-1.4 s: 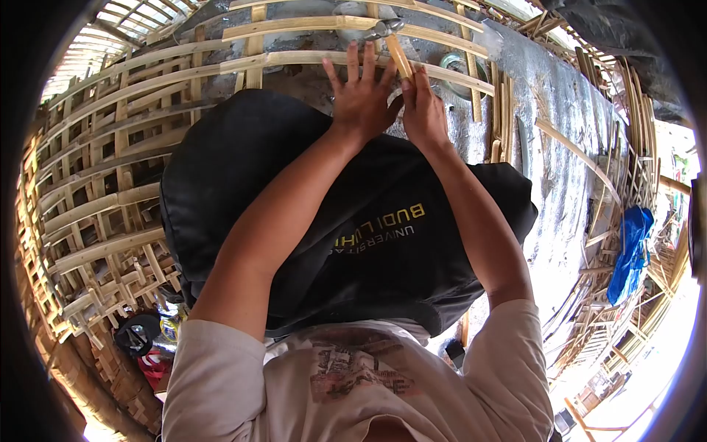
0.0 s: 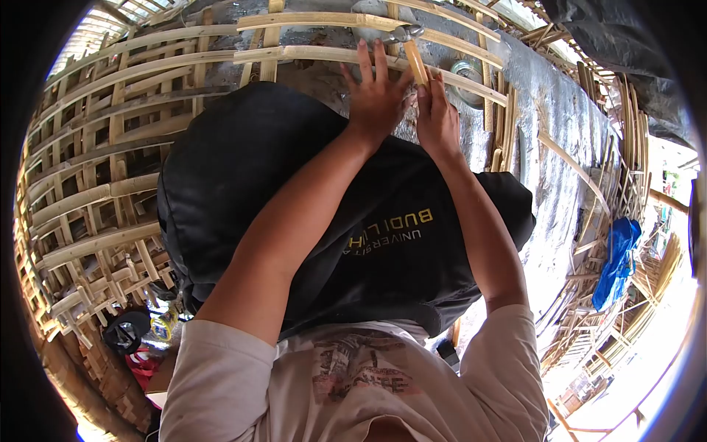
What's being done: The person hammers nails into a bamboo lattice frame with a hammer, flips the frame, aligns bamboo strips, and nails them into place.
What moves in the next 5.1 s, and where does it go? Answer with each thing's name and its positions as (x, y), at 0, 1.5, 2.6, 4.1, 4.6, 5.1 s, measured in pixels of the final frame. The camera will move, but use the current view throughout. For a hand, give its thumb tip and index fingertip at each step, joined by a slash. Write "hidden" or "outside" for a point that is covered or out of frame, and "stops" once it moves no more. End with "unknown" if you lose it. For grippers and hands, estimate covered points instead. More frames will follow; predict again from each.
hammer with wooden handle: (415, 62) (435, 73) (433, 77) (478, 65) (443, 74) (442, 69)
right hand: (421, 89)/(428, 70) (451, 103)/(454, 83) (444, 110)/(451, 95) (463, 99)/(470, 94) (448, 104)/(456, 103) (444, 97)/(450, 93)

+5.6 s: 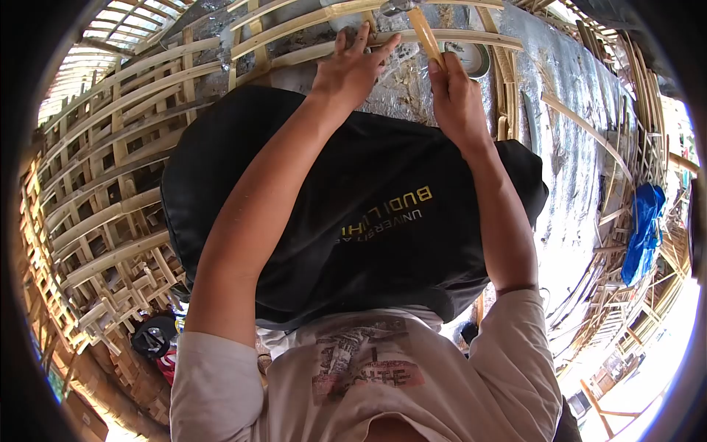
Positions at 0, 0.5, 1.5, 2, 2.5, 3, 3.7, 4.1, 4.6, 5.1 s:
hammer with wooden handle: (426, 38) (421, 39) (415, 41) (409, 43) (409, 44) (408, 44) (411, 42) (408, 45) (406, 45) (418, 32)
left hand: (380, 67)/(399, 39) (380, 65)/(394, 40) (392, 69)/(392, 38) (390, 69)/(389, 34) (400, 63)/(389, 31) (396, 60)/(393, 32) (389, 62)/(388, 34) (400, 66)/(391, 34) stops
right hand: (431, 66)/(438, 65) (427, 67)/(432, 63) (422, 69)/(429, 69) (417, 72)/(426, 74) (418, 71)/(426, 74) (416, 71)/(425, 74) (422, 70)/(431, 72) (418, 71)/(428, 76) (418, 73)/(427, 73) (423, 60)/(434, 50)

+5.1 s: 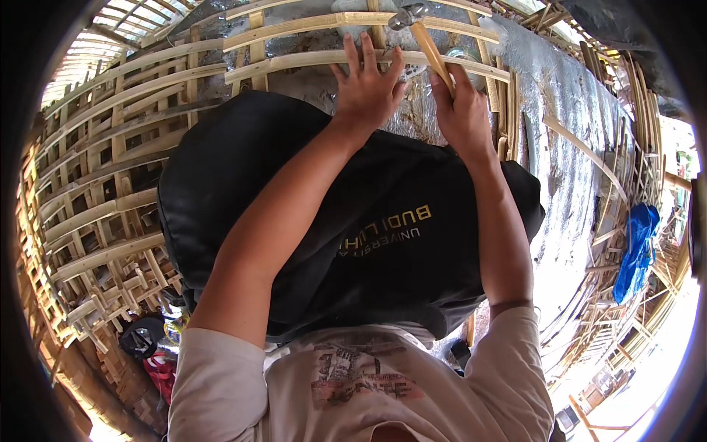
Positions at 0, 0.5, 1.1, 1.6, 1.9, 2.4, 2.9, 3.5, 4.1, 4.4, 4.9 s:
hammer with wooden handle: (429, 50) (414, 64) (415, 64) (418, 54) (426, 48) (423, 61) (427, 52) (426, 55) (424, 61) (446, 51) (434, 52)
right hand: (431, 78)/(442, 69) (414, 84)/(435, 58) (413, 85)/(433, 61) (420, 80)/(430, 52) (439, 77)/(441, 57) (440, 87)/(441, 65) (444, 77)/(447, 63) (445, 86)/(448, 75) (441, 88)/(446, 80) (447, 82)/(455, 80) (441, 80)/(448, 73)

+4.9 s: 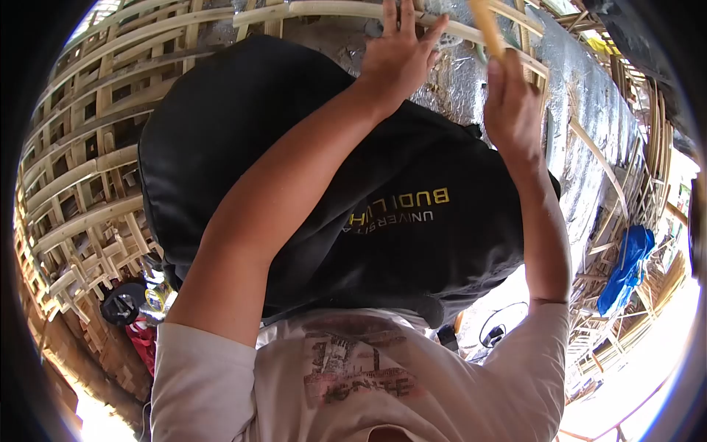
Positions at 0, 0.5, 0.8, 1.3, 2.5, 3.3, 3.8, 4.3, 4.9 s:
hammer with wooden handle: (487, 27) (476, 31) (496, 29) (495, 29) (507, 25) (509, 25) (470, 39) (490, 30) (495, 33)
right hand: (490, 58)/(497, 52) (483, 58)/(493, 49) (483, 57)/(492, 54) (483, 60)/(491, 57) (485, 60)/(497, 58) (493, 55)/(498, 54) (479, 68)/(485, 76) (493, 57)/(490, 71) (494, 56)/(493, 70)

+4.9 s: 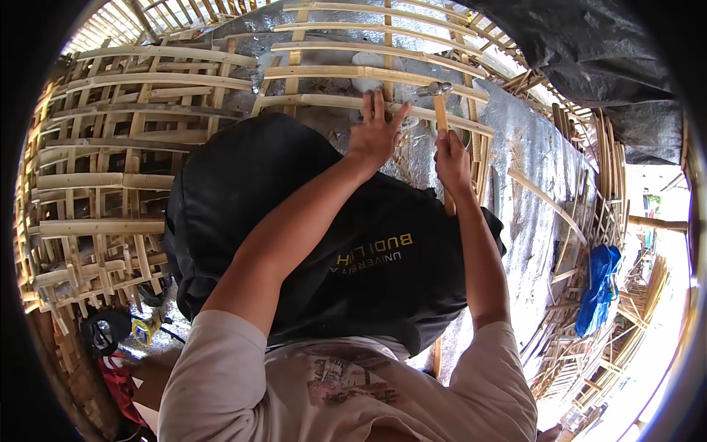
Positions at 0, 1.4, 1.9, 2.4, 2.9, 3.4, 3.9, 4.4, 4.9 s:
hammer with wooden handle: (441, 114) (426, 119) (428, 118) (430, 118) (443, 107) (425, 123) (426, 118) (430, 117) (434, 111)
bamboo lattice frame: (373, 53) (380, 60) (377, 62) (376, 62) (373, 63) (372, 68) (371, 66) (373, 83) (379, 82)
left hand: (398, 133)/(408, 103) (377, 99)/(355, 97) (382, 101)/(349, 101) (381, 103)/(349, 105) (381, 107)/(353, 100) (381, 106)/(352, 102) (384, 100)/(355, 96) (382, 107)/(355, 105) (371, 107)/(352, 98)
right hand: (440, 131)/(440, 142) (426, 138)/(430, 142) (428, 137)/(433, 143) (434, 141)/(440, 138) (441, 134)/(447, 133) (428, 147)/(434, 136) (435, 136)/(446, 128) (433, 143)/(443, 137) (432, 135)/(437, 136)

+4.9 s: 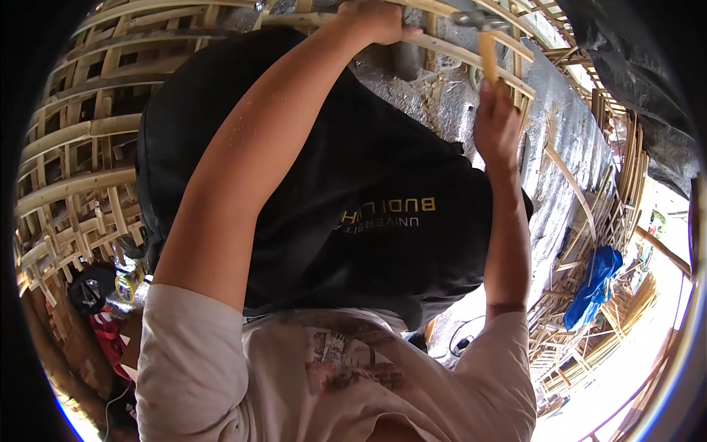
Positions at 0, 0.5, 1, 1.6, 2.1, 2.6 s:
hammer with wooden handle: (488, 57) (459, 72) (468, 66) (515, 70) (525, 70) (528, 69)
bamboo lattice frame: (418, 11) (455, 30) (410, 6) outside outside outside
left hand: (405, 36)/(380, 23) (414, 33)/(388, 17) (413, 33)/(386, 23) (420, 33)/(380, 26) (421, 32)/(379, 26) (428, 10)/(382, 13)
right hand: (482, 85)/(486, 88) (463, 92)/(472, 94) (472, 89)/(476, 99) (510, 85)/(493, 97) (520, 87)/(501, 96) (523, 85)/(506, 100)

